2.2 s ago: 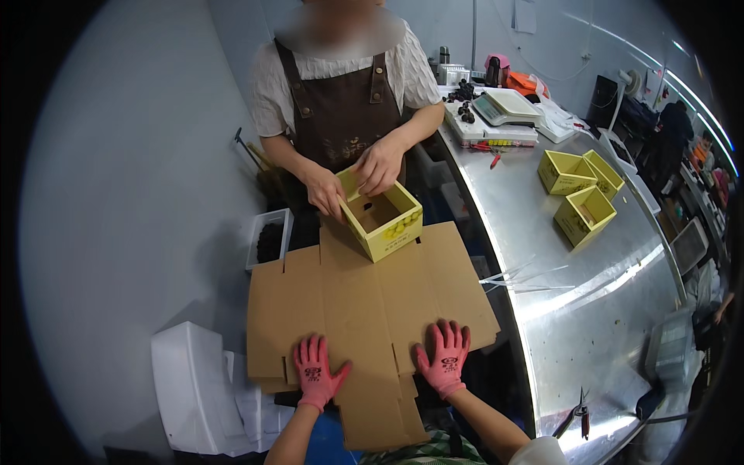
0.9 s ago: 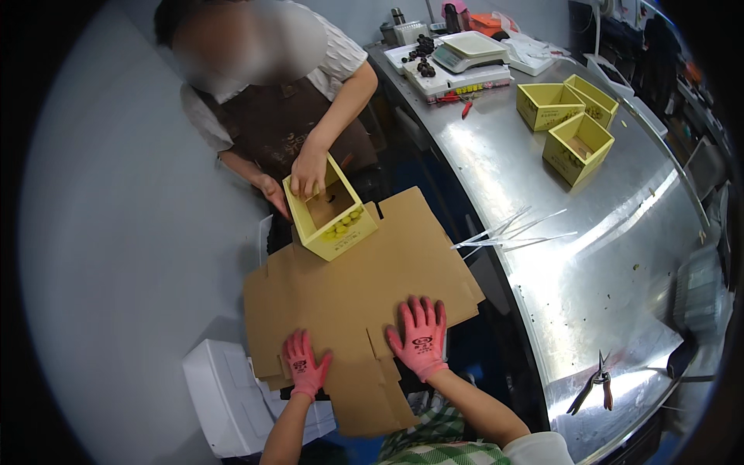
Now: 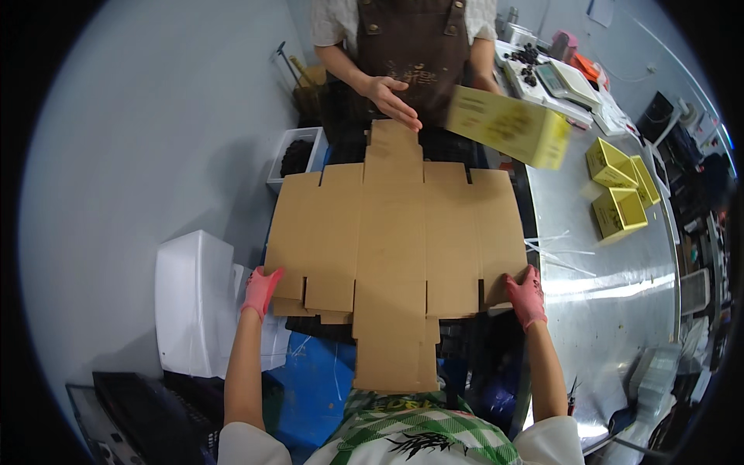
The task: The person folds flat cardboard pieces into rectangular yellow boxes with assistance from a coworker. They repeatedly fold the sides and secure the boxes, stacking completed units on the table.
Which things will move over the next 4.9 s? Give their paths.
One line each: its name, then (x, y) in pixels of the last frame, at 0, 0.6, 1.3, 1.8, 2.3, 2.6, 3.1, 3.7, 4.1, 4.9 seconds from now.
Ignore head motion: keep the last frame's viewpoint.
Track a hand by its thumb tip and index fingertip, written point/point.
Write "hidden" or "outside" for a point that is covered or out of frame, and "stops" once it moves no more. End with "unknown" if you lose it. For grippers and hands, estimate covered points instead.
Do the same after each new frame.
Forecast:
yellow cardboard box: (392, 242) (394, 239) (399, 239) (395, 237) (402, 221) (397, 220) (403, 219) (407, 216) (407, 224) (400, 235)
left hand: (282, 270)/(269, 269) (297, 263)/(278, 249) (334, 260)/(317, 241) (350, 320)/(366, 283) (398, 266)/(398, 241) (405, 280)/(388, 253) (399, 280)/(383, 269) (395, 250)/(378, 229) (389, 292)/(384, 268) (422, 309)/(432, 292)
right hand: (506, 275)/(529, 264) (493, 273)/(515, 247) (461, 263)/(470, 253) (465, 289)/(447, 267) (424, 269)/(440, 264) (419, 265)/(415, 246) (446, 347)/(428, 337) (433, 246)/(433, 211) (457, 277)/(441, 265) (438, 279)/(446, 242)

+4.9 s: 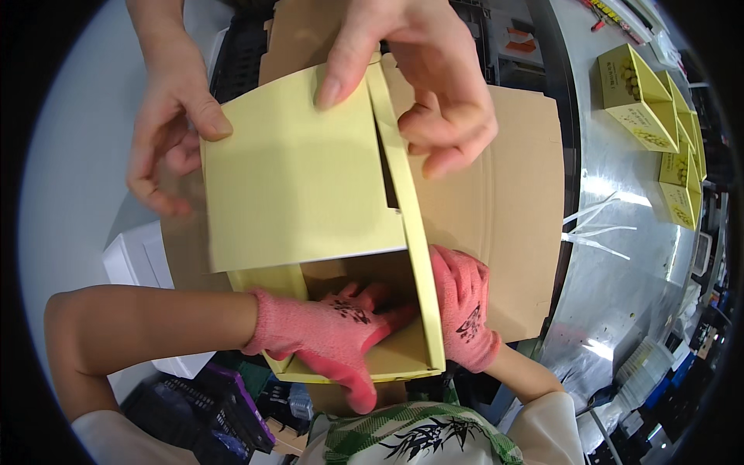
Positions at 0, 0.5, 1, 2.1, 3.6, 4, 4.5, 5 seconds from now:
yellow cardboard box: (331, 238) (330, 210) (410, 195) (659, 85) stops
yellow cardboard box: (488, 215) (488, 215) (488, 215) (488, 215) (488, 215) (312, 276) (309, 290) (325, 273)
left hand: (369, 408)/(400, 318) (349, 384)/(409, 310) (251, 344)/(244, 284) (232, 309)/(230, 253) (198, 277)/(193, 275) (201, 282)/(178, 276) (283, 303)/(258, 275) (256, 280)/(247, 260)
right hand: (408, 301)/(424, 245) (401, 300)/(421, 226) (367, 391)/(353, 316) (394, 415)/(402, 320) (528, 266)/(543, 246) (529, 286)/(565, 268) (411, 318)/(425, 303) (432, 305)/(475, 261)

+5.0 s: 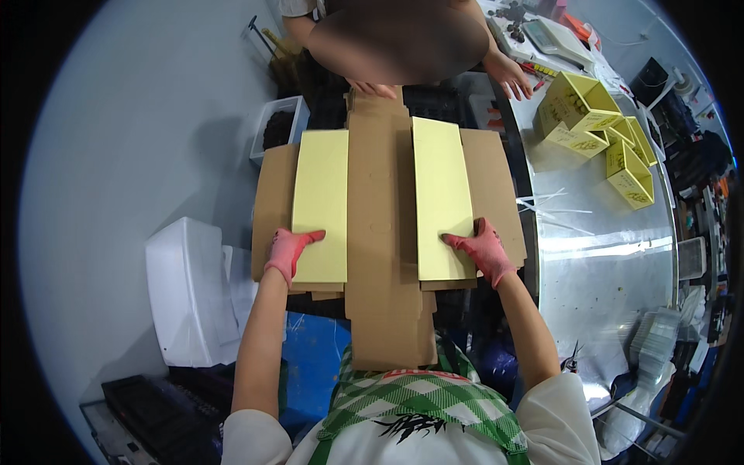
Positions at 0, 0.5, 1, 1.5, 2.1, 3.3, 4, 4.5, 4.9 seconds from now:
yellow cardboard box: (382, 209) (383, 210) (387, 213) (383, 212) (376, 185) (373, 198) (373, 193) (377, 199) (373, 205)
left hand: (326, 233)/(311, 237) (355, 294)/(361, 246) (357, 286)/(354, 266) (374, 257)/(372, 248) (372, 237)/(359, 229) (380, 262)/(356, 248) (363, 232)/(331, 198) (380, 273)/(364, 242) (399, 282)/(400, 246)
right hand: (444, 237)/(468, 225) (432, 239)/(418, 207) (458, 282)/(445, 256) (398, 259)/(414, 247) (392, 242)/(404, 225) (441, 319)/(412, 315) (411, 224)/(424, 188) (425, 258)/(406, 237) (408, 254)/(410, 210)

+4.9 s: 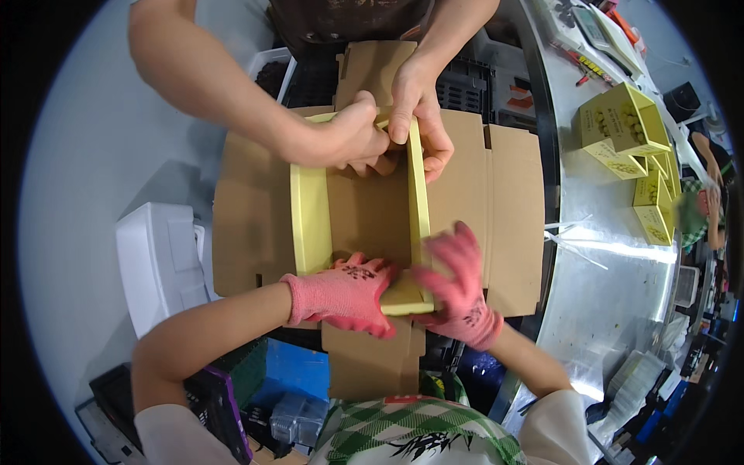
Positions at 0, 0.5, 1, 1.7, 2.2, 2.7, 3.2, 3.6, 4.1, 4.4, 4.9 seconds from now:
yellow cardboard box: (363, 215) (356, 230) (339, 227) (375, 218) (405, 214) (358, 226) hidden hidden hidden hidden hidden
yellow cardboard box: (488, 209) (488, 209) (488, 209) (488, 209) (488, 209) (488, 209) (488, 209) (375, 219) stops
left hand: (386, 336)/(392, 275) (384, 352)/(403, 297) (355, 354)/(394, 308) (310, 293)/(307, 253) (327, 296)/(319, 238) (314, 276)/(322, 236) (236, 253)/(207, 242) (238, 245)/(221, 242) (287, 278)/(269, 248) (294, 267)/(255, 241) (290, 255)/(259, 218)
right hand: (401, 301)/(414, 257) (412, 283)/(419, 236) (399, 291)/(410, 229) (361, 350)/(351, 291) (391, 340)/(357, 290) (381, 313)/(386, 250) (505, 264)/(546, 251) (520, 267)/(539, 252) (463, 276)/(478, 252) (460, 289)/(478, 255) (448, 280)/(482, 234)

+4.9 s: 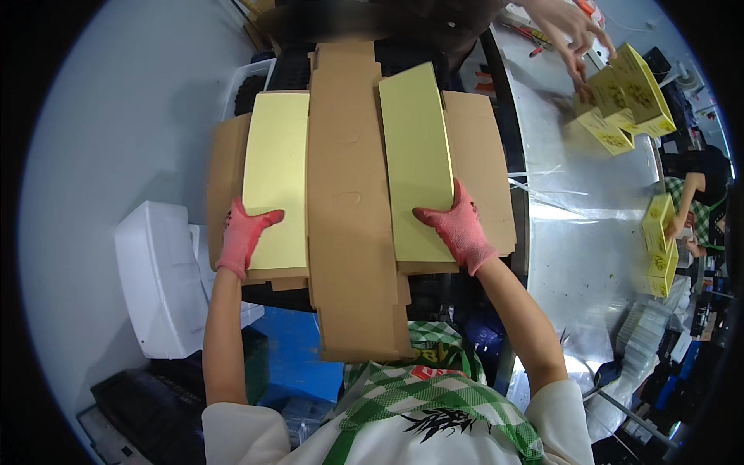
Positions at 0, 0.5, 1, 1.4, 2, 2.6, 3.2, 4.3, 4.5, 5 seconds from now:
yellow cardboard box: (349, 180) (327, 166) (339, 135) (332, 140) (336, 147) (344, 131) (350, 143) (356, 147) (355, 146) (354, 152)
left hand: (278, 215)/(251, 190) (280, 264)/(304, 217) (338, 197)/(332, 181) (345, 202)/(317, 194) (334, 203)/(326, 190) (347, 201)/(323, 162) (367, 234)/(374, 210) (367, 239)/(407, 216) (372, 234)/(392, 210) (305, 200)/(316, 189)
right hand: (413, 212)/(441, 176) (386, 231)/(365, 205) (366, 203)/(387, 181) (378, 202)/(366, 165) (373, 182)/(368, 150) (384, 192)/(362, 144) (402, 215)/(390, 200) (395, 214)/(403, 155) (424, 215)/(417, 152) (352, 254)/(344, 221)

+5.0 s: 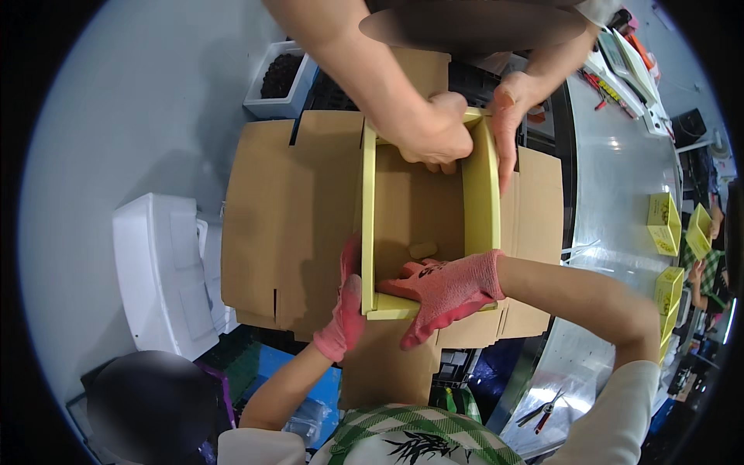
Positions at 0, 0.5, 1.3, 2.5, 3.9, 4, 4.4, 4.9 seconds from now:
yellow cardboard box: (425, 215) (448, 217) (726, 298) stops
yellow cardboard box: (302, 221) (302, 221) (302, 221) (404, 242) (404, 263) (402, 259) (402, 242) (410, 231)
left hand: (357, 266)/(363, 235) (366, 280)/(383, 248) (306, 255)/(271, 224) (258, 245)/(227, 220) (303, 371)/(339, 328) (304, 357)/(333, 326) (377, 301)/(372, 296) (409, 321)/(375, 315)
right hand: (409, 348)/(394, 286) (439, 337)/(390, 291) (529, 296)/(560, 271) (522, 315)/(554, 283) (468, 358)/(458, 338) (471, 352)/(465, 333) (421, 336)/(442, 312) (456, 348)/(466, 313)

